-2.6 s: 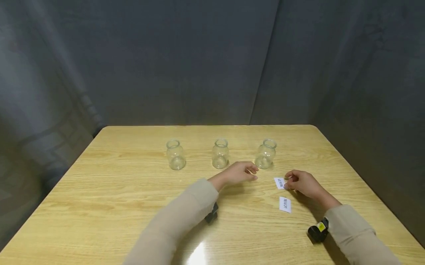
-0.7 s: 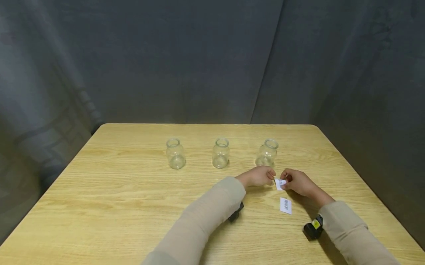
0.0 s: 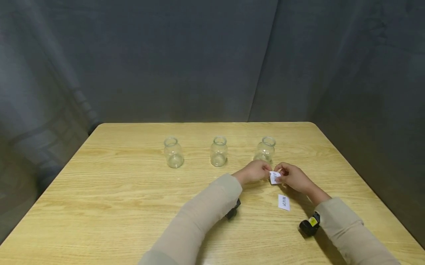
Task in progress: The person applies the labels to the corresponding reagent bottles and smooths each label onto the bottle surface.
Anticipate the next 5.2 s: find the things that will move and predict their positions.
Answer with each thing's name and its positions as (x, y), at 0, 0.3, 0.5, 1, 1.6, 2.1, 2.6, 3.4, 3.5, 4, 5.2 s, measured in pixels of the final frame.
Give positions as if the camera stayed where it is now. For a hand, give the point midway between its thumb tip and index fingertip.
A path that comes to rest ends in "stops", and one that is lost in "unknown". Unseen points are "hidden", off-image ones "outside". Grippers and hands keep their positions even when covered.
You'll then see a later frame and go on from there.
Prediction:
white printed label: (275, 177) (273, 176) (271, 174) (266, 167) (256, 164) (250, 168) (246, 173) (239, 178) (239, 178) (238, 180) (231, 176)
left hand: (274, 175) (272, 173) (270, 173) (265, 167) (252, 165) (246, 172) (241, 179) (234, 177) stops
right hand: (279, 176) (278, 173) (276, 171) (270, 167) (259, 162) (253, 165) (249, 171) (241, 175) (241, 175) (240, 177) (235, 179)

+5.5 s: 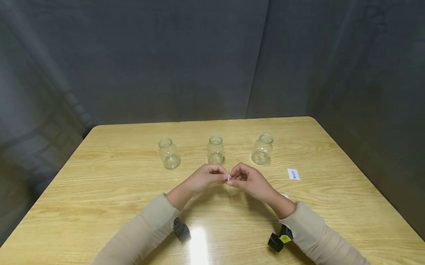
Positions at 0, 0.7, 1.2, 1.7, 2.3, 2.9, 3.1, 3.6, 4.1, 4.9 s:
white printed label: (229, 177) (230, 182) (229, 182) (228, 183) (230, 184) (229, 180) (225, 179) (217, 177) (206, 172) (189, 170)
blank label backing paper: hidden hidden (226, 183) (221, 183) (219, 185) (217, 198) (219, 203) stops
left hand: (230, 180) (230, 182) (225, 182) (222, 180) (218, 182) (217, 185) (218, 180) (213, 176) (202, 172) (184, 170)
right hand: (232, 181) (232, 183) (233, 183) (233, 183) (236, 181) (231, 175) (227, 175) (220, 175) (212, 172) (195, 169)

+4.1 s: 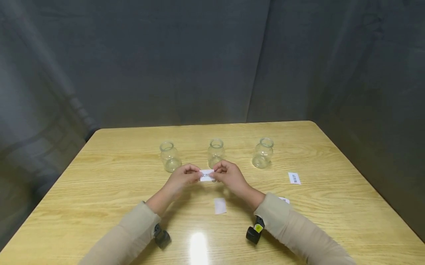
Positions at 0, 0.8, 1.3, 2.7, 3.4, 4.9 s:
white printed label: (207, 175) (190, 173) (179, 171) (172, 165) stops
left hand: (203, 175) (185, 173) (175, 172) (168, 167) (166, 166) (167, 163)
right hand: (213, 175) (196, 172) (185, 170) (178, 164) (177, 163) (179, 159)

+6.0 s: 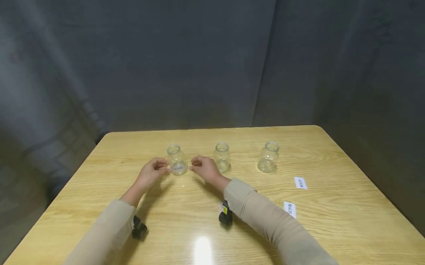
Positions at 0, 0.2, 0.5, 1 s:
left hand: (169, 167) (170, 168) (178, 170) (198, 175)
right hand: (192, 166) (195, 168) (201, 170) (215, 174)

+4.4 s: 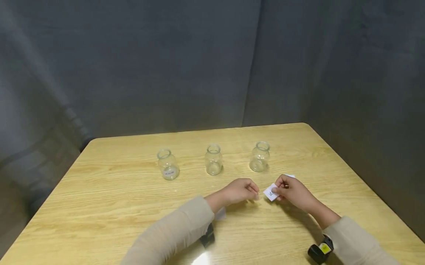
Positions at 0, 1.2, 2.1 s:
white printed label: (272, 192) (260, 180) (256, 182)
left hand: (262, 197) (258, 179) (251, 180)
right hand: (278, 191) (264, 178) (260, 179)

